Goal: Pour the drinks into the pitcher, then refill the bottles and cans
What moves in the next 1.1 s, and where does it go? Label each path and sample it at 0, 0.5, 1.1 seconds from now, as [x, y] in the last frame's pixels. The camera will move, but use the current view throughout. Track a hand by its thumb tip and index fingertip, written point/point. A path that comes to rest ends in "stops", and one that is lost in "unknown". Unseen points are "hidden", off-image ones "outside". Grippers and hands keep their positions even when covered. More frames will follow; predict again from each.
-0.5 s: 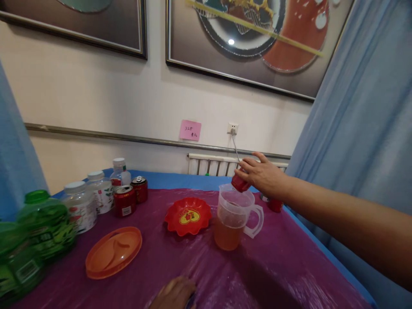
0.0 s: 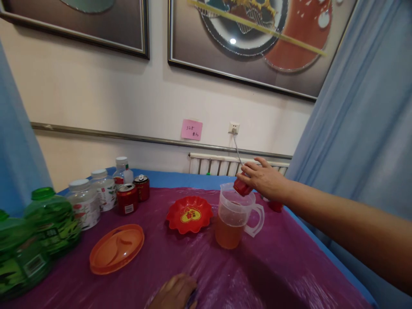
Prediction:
red drink can: [244, 185] [246, 183] [125, 212]
right hand: [250, 180]/[239, 177] [240, 190]/[244, 175] [188, 293]/[192, 258]

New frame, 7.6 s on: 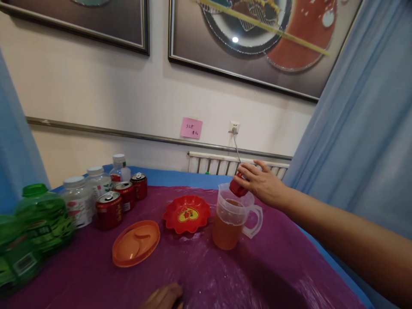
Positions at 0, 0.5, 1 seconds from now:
right hand: [245, 182]/[235, 179] [250, 181]/[236, 179] [236, 202]/[242, 182]

